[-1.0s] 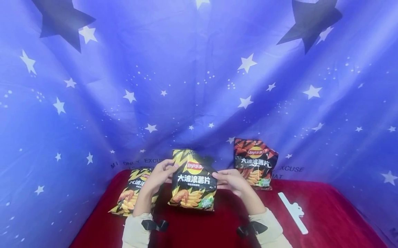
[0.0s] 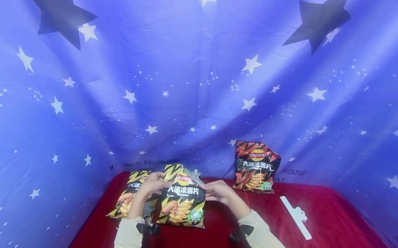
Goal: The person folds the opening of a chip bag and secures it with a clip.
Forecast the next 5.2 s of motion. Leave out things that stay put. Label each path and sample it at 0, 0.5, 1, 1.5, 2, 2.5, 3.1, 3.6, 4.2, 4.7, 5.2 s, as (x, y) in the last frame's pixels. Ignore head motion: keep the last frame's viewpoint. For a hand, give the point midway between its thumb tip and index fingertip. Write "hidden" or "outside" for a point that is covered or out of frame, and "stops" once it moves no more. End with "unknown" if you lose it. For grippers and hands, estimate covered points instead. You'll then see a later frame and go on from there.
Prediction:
left hand: (173, 180) (171, 181) (169, 181) (168, 185) (167, 188) (167, 187) (181, 169) (213, 151) (230, 154) (235, 159) (239, 163)
right hand: (206, 189) (205, 188) (204, 190) (204, 194) (202, 197) (203, 197) (222, 174) (267, 146) (295, 147) (293, 158) (288, 165)

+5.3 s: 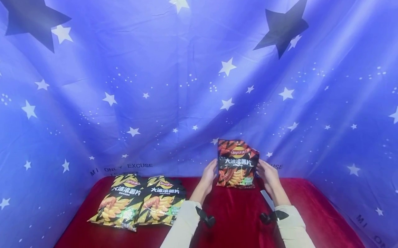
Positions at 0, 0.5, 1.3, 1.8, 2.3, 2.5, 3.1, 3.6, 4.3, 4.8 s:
red and black chip bag: (237, 164) (237, 164) (232, 161) (227, 158) (219, 159) (217, 163) (211, 174) (208, 178) stops
left hand: (222, 161) (223, 161) (217, 158) (212, 153) (205, 153) (202, 156) (197, 167) (195, 170) (192, 158) (208, 153)
right hand: (266, 161) (264, 161) (259, 157) (255, 152) (247, 153) (242, 156) (234, 167) (232, 171) (229, 168) (228, 169)

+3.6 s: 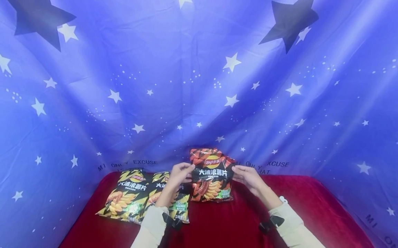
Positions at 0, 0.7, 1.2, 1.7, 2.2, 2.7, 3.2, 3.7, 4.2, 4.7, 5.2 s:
left hand: (199, 167) (197, 155) (213, 150) (218, 158) (217, 158) (215, 158) (214, 159) (214, 162) (214, 163) (217, 162) (217, 161)

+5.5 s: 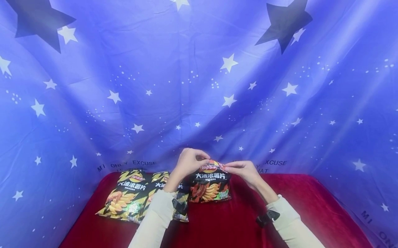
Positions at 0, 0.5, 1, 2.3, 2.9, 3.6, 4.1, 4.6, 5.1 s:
right hand: (230, 168) (230, 166) (228, 165) (225, 165) (222, 163) (219, 164) (226, 166) (230, 167) (231, 168)

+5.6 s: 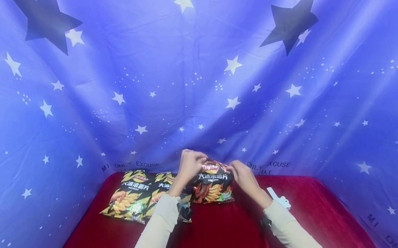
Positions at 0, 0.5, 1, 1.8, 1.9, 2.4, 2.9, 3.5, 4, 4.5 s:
right hand: (233, 169) (235, 170) (235, 170) (268, 181) (272, 184) (286, 195) unknown

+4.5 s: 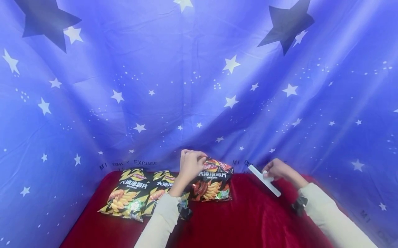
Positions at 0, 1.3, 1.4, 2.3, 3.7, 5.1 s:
white bag clip: hidden (238, 153) (237, 153) (233, 154) (227, 160) (223, 162)

